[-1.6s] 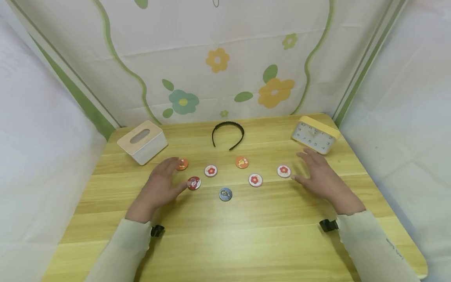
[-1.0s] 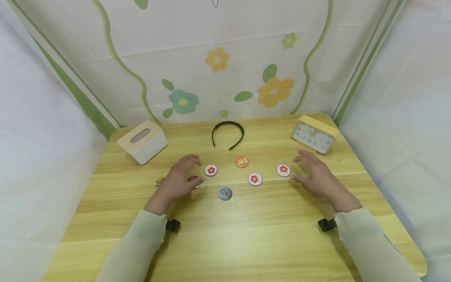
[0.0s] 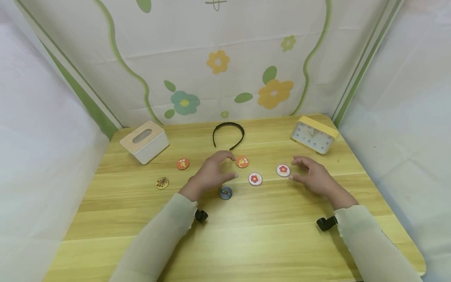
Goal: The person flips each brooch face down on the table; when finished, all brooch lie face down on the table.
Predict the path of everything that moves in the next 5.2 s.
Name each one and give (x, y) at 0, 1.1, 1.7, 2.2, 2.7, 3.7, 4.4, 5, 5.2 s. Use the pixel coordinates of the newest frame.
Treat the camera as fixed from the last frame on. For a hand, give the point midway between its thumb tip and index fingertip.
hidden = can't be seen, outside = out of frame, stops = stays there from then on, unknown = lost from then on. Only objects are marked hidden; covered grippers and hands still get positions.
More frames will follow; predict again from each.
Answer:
left hand: (236, 169) (258, 171) (266, 174) (273, 172) (276, 172) (278, 174) (280, 173) (283, 171) (282, 168)

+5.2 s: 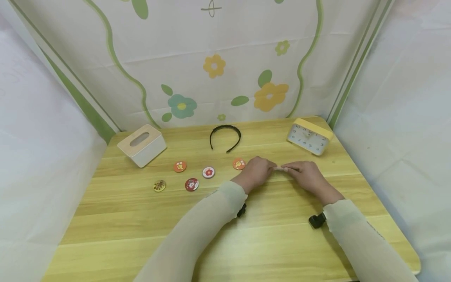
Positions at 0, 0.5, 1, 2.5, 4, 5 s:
white brooch with red flower: (278, 169) (279, 170) (279, 171) (292, 175) stops
left hand: (278, 169) (276, 172) (276, 168) (289, 177) (278, 173) (253, 180)
right hand: (285, 168) (284, 171) (283, 172) (296, 175) (298, 178) (299, 178)

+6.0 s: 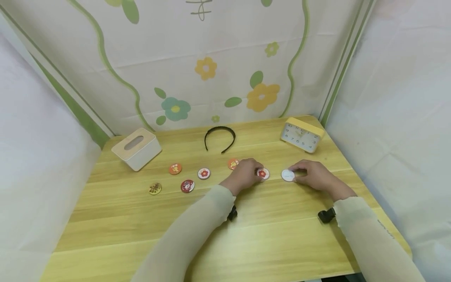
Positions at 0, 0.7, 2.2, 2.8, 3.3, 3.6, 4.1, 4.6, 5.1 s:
left hand: (264, 175) (265, 175) (263, 174) (265, 173) (266, 176) (267, 177) (265, 175) (235, 163) (234, 164)
right hand: (292, 176) (273, 176) (270, 171) (271, 173) (271, 175) stops

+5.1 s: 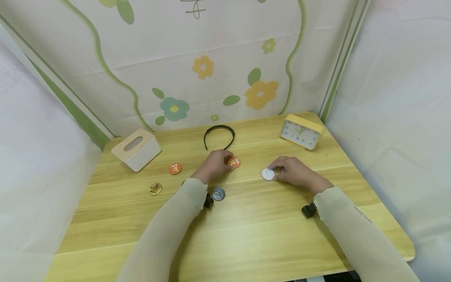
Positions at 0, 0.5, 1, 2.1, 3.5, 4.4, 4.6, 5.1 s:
orange cartoon brooch: (234, 162) (236, 165) (242, 174) (246, 176) (246, 170) (247, 173) stops
left hand: (233, 163) (236, 166) (242, 175) (245, 177) (244, 170) (244, 175) stops
right hand: (272, 175) (272, 175) (272, 175) (249, 178) (247, 171) (250, 174) stops

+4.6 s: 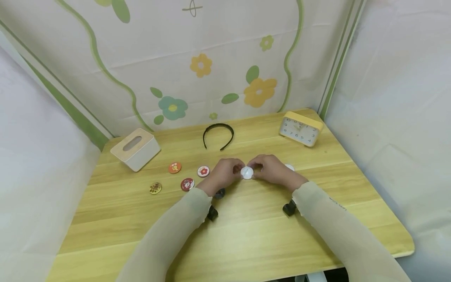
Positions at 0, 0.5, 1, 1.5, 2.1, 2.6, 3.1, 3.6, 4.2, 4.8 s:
blue patterned brooch: (219, 193) (219, 193) (219, 193) (219, 193) (219, 192) (223, 186) (230, 176) stops
left hand: (245, 173) (246, 175) (245, 175) (226, 179) (219, 191) (223, 186) (230, 177) stops
right hand: (249, 173) (250, 174) (249, 175) (249, 175) (250, 175) (250, 175) (250, 175) (244, 174) (232, 178) (232, 178)

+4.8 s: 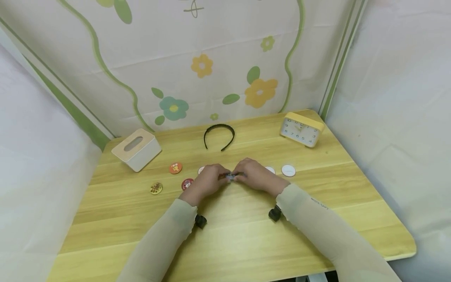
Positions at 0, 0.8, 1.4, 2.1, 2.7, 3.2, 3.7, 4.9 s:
white brooch with red flower: (202, 170) (202, 170) (202, 170) (202, 170) (202, 170) (203, 170) (204, 171) (214, 179)
left hand: (231, 177) (230, 176) (231, 177) (232, 177) (231, 178) (226, 175) (205, 173) (213, 182)

